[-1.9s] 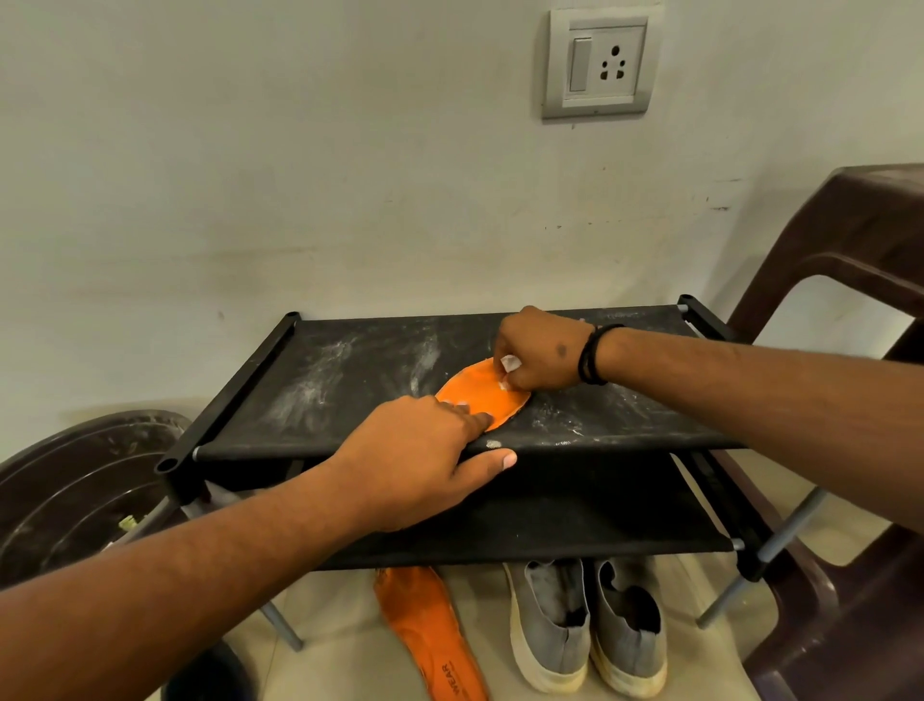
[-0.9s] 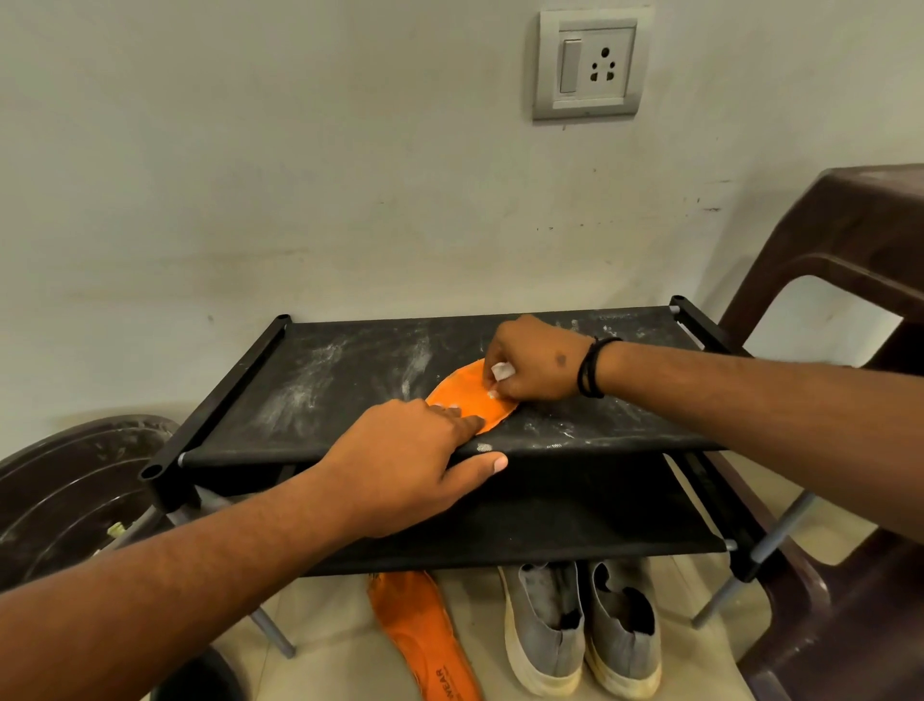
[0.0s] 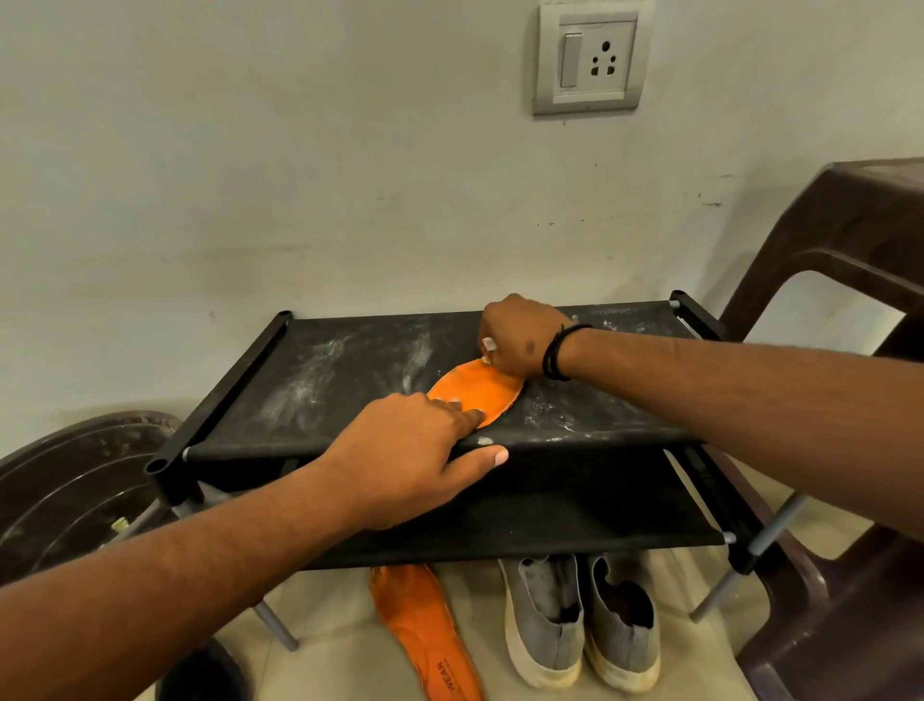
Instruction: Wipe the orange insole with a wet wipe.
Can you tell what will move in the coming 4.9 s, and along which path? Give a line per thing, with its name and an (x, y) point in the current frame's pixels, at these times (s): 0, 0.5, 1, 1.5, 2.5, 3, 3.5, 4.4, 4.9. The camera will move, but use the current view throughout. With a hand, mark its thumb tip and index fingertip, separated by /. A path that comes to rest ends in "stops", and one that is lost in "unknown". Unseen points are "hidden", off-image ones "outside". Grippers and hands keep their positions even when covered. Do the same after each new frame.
orange insole: (468, 393) (467, 392) (469, 392) (469, 391) (468, 393) (466, 393) (486, 405) (484, 407) (458, 396)
white wet wipe: (489, 345) (487, 344) (493, 340) (490, 341) (459, 346) (482, 345) (443, 371) (460, 371) (485, 371)
right hand: (486, 351)/(500, 361) (492, 346)/(503, 354) (489, 350)/(493, 354) (494, 347)/(502, 349) (459, 358)/(465, 371) (483, 345)/(498, 342) (444, 388)/(443, 396) (459, 386)/(459, 391) (479, 392)/(480, 390)

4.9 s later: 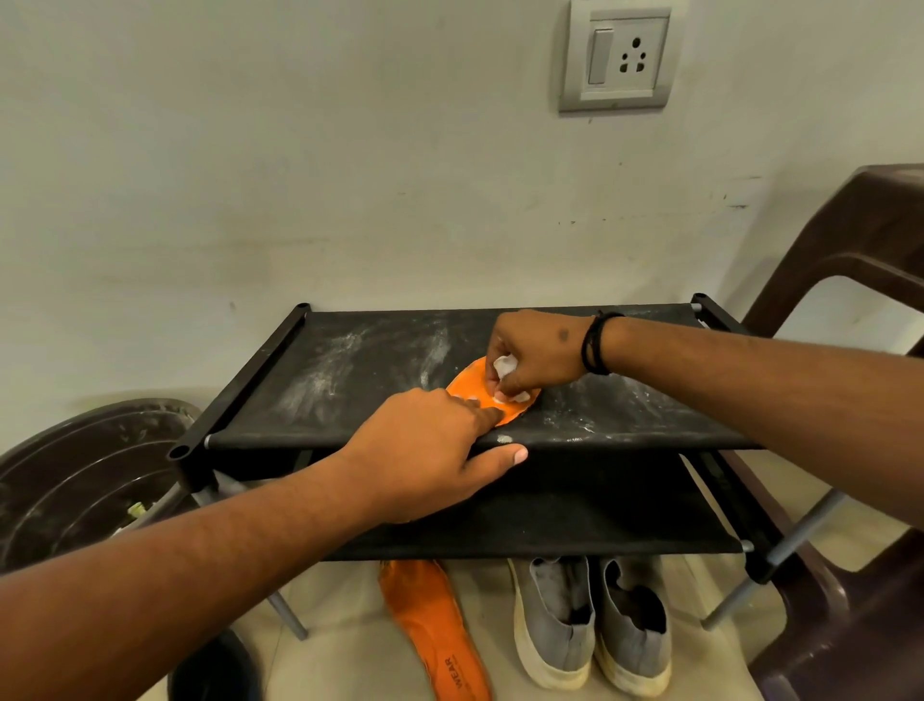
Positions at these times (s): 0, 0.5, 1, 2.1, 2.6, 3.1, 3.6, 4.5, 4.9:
orange insole: (478, 392) (480, 388) (479, 388) (451, 425) (447, 423) (388, 416) (365, 636) outside (363, 669)
white wet wipe: (504, 369) (522, 374) (523, 380) (531, 327) (514, 339) (416, 317) (315, 573) (371, 650) (364, 626)
left hand: (528, 447)/(510, 415) (529, 447)/(517, 410) (530, 447)/(516, 415) (490, 394)/(456, 379) (456, 351)/(445, 363) (313, 332)/(322, 354) (196, 657)/(216, 667) (324, 666)/(313, 667) (313, 627)/(300, 634)
right hand: (497, 389)/(498, 387) (512, 400)/(518, 397) (513, 408)/(521, 403) (517, 336)/(510, 330) (496, 355)/(498, 354) (379, 338)/(394, 332) (281, 634)/(307, 592) (366, 650)/(365, 655) (349, 632)/(350, 623)

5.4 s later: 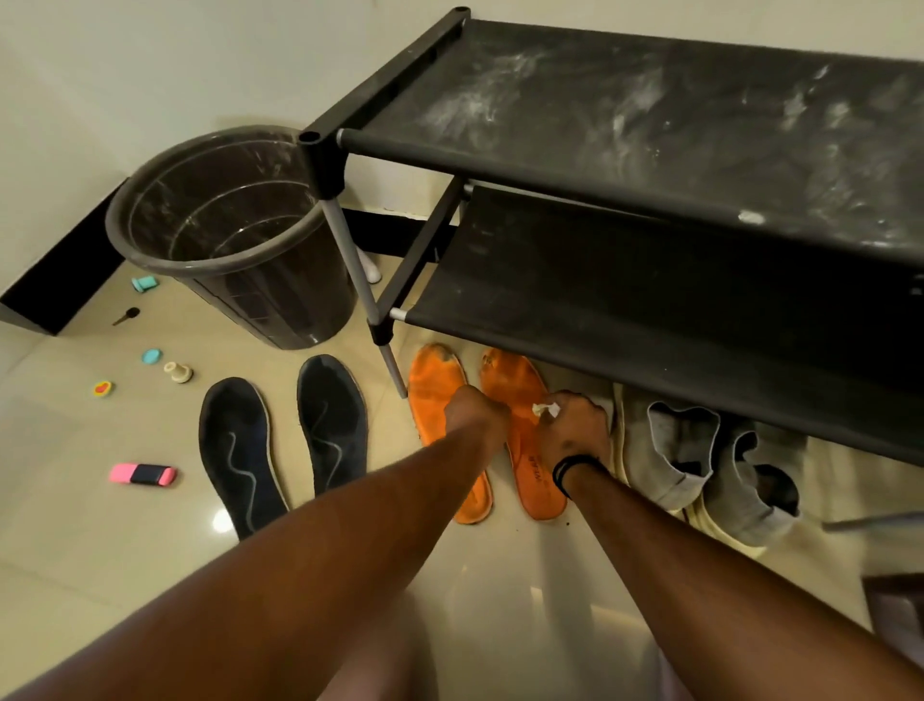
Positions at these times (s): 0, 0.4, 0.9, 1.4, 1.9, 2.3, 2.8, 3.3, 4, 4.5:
orange insole: (525, 434) (526, 438) (487, 450) outside (739, 39) (769, 173) (719, 175) (710, 178) stops
white wet wipe: (546, 411) (535, 417) (544, 416) outside outside outside outside (801, 151) (843, 119) (824, 121)
left hand: (494, 402)/(492, 405) (511, 412)/(510, 423) (497, 361)/(498, 378) outside (801, 79)/(797, 99) (884, 125)/(873, 106) (816, 164)/(775, 110) (773, 168)/(738, 127) (735, 157)/(764, 122) (730, 161)/(759, 127)
right hand: (546, 399)/(542, 407) (528, 420)/(529, 425) (549, 413)/(536, 403) unknown

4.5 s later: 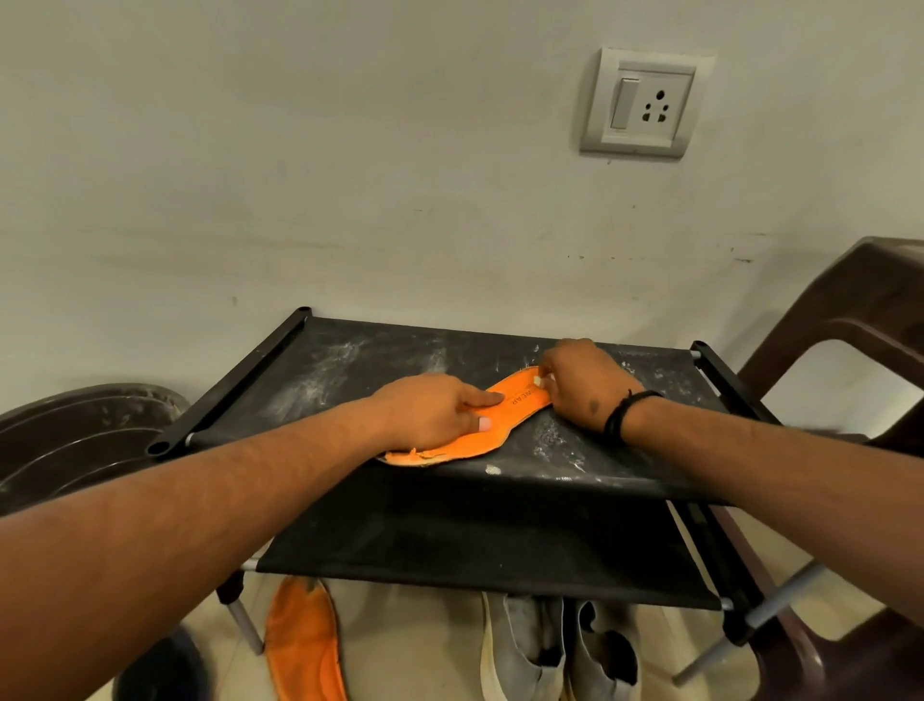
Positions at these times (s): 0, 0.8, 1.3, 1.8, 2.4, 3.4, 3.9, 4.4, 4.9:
orange insole: (488, 422) (480, 431) (483, 417) (480, 420) (475, 425) (470, 424) (468, 425) (467, 371) (470, 417)
white wet wipe: (541, 380) (521, 397) (518, 379) (501, 380) (534, 392) (515, 396) (515, 359) (515, 281) (519, 358)
left hand: (489, 415)/(505, 387) (491, 418)/(501, 395) (491, 421)/(478, 390) (491, 423)/(470, 403) (486, 414)/(473, 397) (462, 392)/(466, 396) (466, 390)/(463, 400) (461, 379)/(465, 404) (463, 426)/(466, 388)
right hand: (547, 375)/(547, 381) (525, 387)/(527, 391) (521, 378)/(522, 381) (513, 374)/(515, 379) (522, 393)/(518, 390) (508, 397)/(503, 402) (508, 360)/(510, 364) (501, 267)/(503, 281) (498, 356)/(504, 363)

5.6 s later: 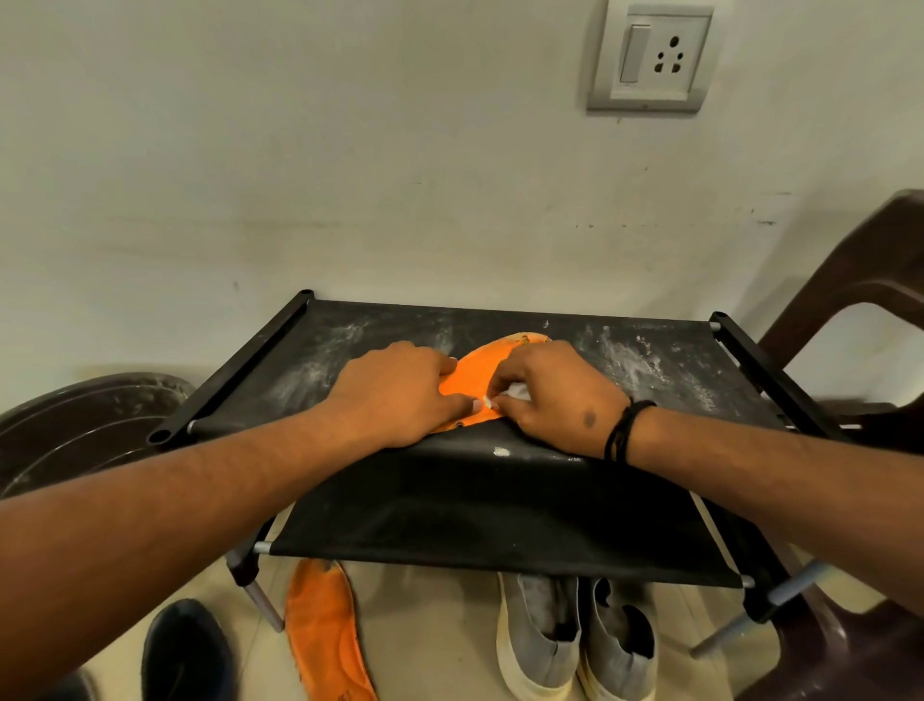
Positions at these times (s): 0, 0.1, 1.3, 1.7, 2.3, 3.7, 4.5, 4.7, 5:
orange insole: (465, 384) (465, 386) (475, 388) (478, 385) (456, 398) (457, 410) (463, 406) stops
white wet wipe: (513, 393) (514, 390) (511, 354) (509, 352) (530, 332) (506, 360) (501, 346) (514, 324) (552, 372)
left hand: (481, 398)/(458, 358) (479, 397)/(458, 357) (480, 398)/(456, 363) (483, 397)/(456, 362) (442, 383)/(442, 375) (450, 400)/(459, 391) (451, 400)/(457, 396) stops
right hand: (498, 394)/(490, 397) (503, 388)/(496, 389) (506, 357)/(502, 354) (514, 346)/(513, 342) (520, 333)/(513, 336) (503, 360)/(500, 359) (491, 352)/(488, 356) (505, 326)/(503, 332) (530, 381)/(533, 383)

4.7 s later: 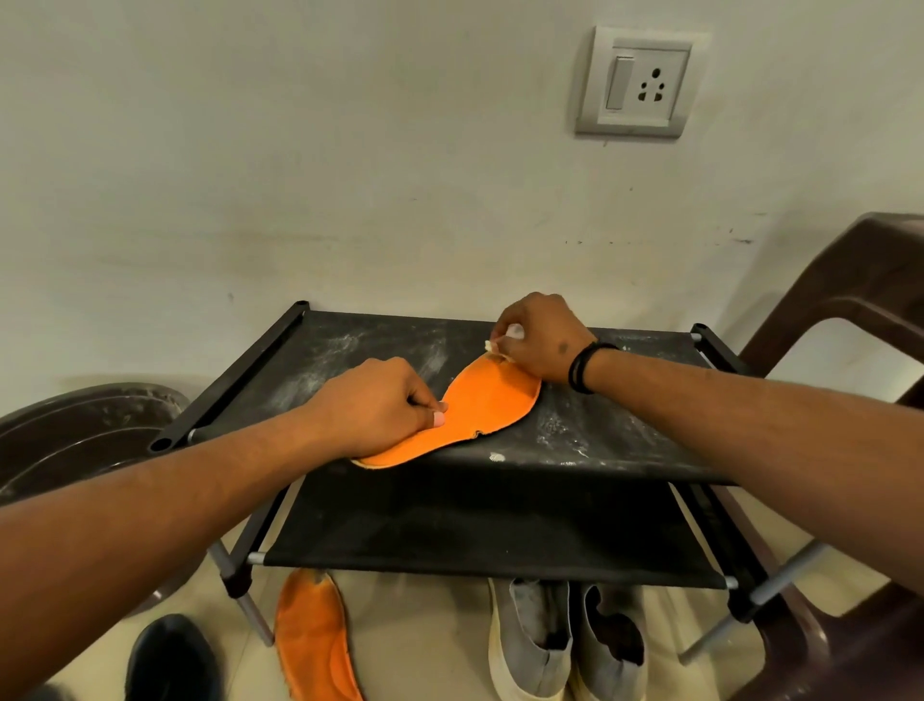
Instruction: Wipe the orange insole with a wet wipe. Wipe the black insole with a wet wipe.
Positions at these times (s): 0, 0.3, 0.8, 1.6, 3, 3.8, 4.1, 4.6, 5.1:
orange insole: (459, 415) (458, 414) (451, 422) (448, 424) (453, 420) outside outside outside (400, 658)
white wet wipe: (507, 335) (543, 382) (493, 383) (468, 371) (507, 381) outside outside (396, 679) (415, 626)
left hand: (447, 411)/(449, 409) (446, 411)/(449, 408) (446, 409)/(451, 407) (445, 412)/(448, 408) (468, 394)/(435, 401) outside outside (370, 675)/(366, 690) (371, 635)/(377, 629)
right hand: (498, 337)/(496, 344) (522, 391)/(525, 393) (479, 384)/(477, 386) (460, 365)/(456, 370) (497, 374)/(502, 372) outside outside/(432, 696) (387, 669)/(396, 663) (406, 618)/(406, 614)

